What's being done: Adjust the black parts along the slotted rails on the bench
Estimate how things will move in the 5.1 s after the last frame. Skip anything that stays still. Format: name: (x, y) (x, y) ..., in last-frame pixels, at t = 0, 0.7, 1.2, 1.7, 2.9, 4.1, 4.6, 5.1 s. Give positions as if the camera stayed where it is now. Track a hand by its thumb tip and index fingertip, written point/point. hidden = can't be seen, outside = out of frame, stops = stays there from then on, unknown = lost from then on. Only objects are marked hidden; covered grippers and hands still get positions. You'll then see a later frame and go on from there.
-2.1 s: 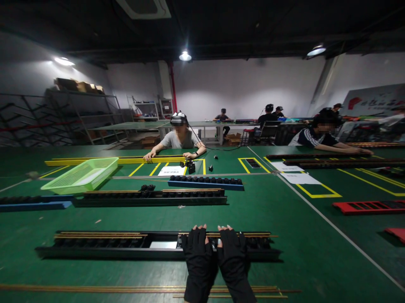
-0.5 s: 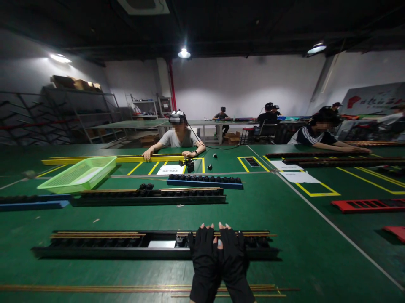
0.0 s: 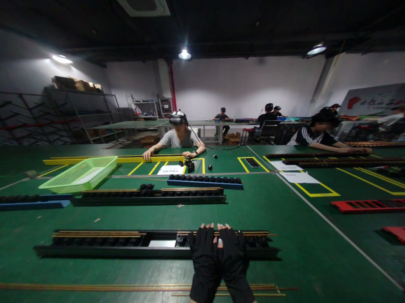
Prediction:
right hand: (222, 240)/(219, 226) (221, 241)/(222, 225) (224, 242)/(222, 226) (224, 242)/(220, 227) (256, 231)/(254, 225) (255, 233)/(251, 224) stops

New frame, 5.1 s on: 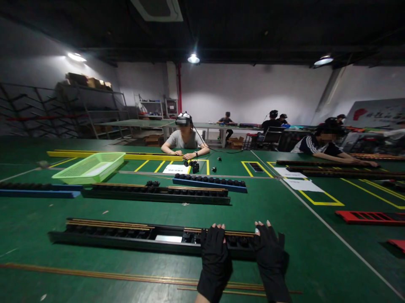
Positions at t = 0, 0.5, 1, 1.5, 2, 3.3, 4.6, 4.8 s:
left hand: (219, 240)/(224, 227) (219, 238)/(223, 226) (219, 237)/(223, 225) (219, 237)/(222, 225) (218, 237)/(223, 226) (224, 237)/(225, 226) (226, 236)/(222, 224) (229, 238)/(224, 228)
right hand: (258, 233)/(255, 224) (240, 226)/(236, 222) (240, 225)/(236, 223) (240, 225)/(236, 223) (239, 223)/(235, 223) (222, 224)/(223, 229) (220, 220)/(219, 223) (216, 227)/(214, 226)

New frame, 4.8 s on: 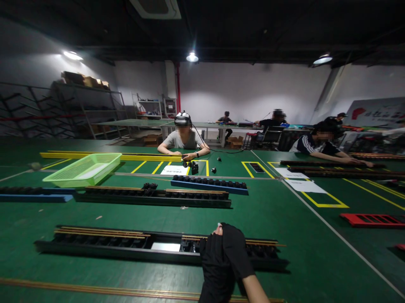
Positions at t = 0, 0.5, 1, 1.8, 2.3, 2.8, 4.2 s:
left hand: (231, 247)/(226, 235) (232, 246)/(233, 233) (227, 244)/(227, 233) (224, 227)/(223, 231) (226, 230)/(225, 238) (228, 232)/(226, 238) (212, 224)/(210, 228)
right hand: (217, 234)/(215, 233) (224, 235)/(220, 230) (233, 245)/(227, 234) (233, 244)/(228, 233) (234, 244)/(229, 233) (234, 244)/(228, 231) (234, 244)/(229, 234)

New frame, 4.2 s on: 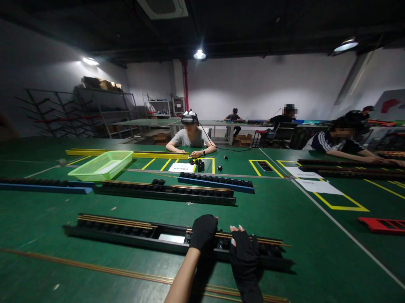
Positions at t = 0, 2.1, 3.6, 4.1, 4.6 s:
left hand: (216, 220)/(214, 224) (208, 221)/(208, 222) (202, 219)/(203, 218) (197, 223)/(199, 222) (189, 224)/(193, 221)

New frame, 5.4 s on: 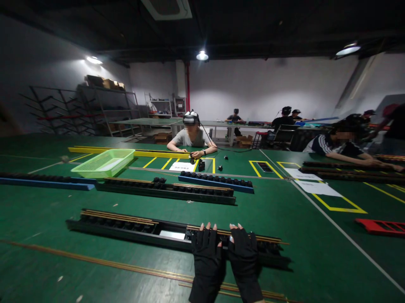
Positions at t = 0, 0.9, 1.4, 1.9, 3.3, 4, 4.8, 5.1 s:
right hand: (234, 239)/(230, 228) (253, 235)/(249, 230) (252, 237)/(248, 232) (252, 235)/(249, 232) (240, 234)/(238, 227) (240, 235)/(238, 227) (230, 236)/(227, 225) (231, 237)/(227, 227)

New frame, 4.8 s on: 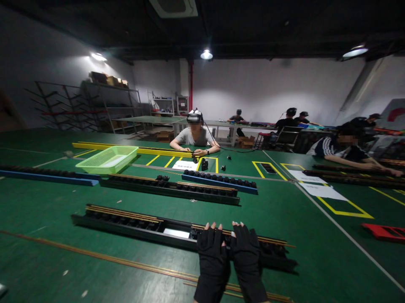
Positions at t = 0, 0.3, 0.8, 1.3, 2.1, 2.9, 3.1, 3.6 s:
right hand: (236, 237)/(233, 225) (237, 237)/(233, 227) (237, 238)/(233, 227) (237, 238)/(232, 229) (229, 235)/(224, 229) stops

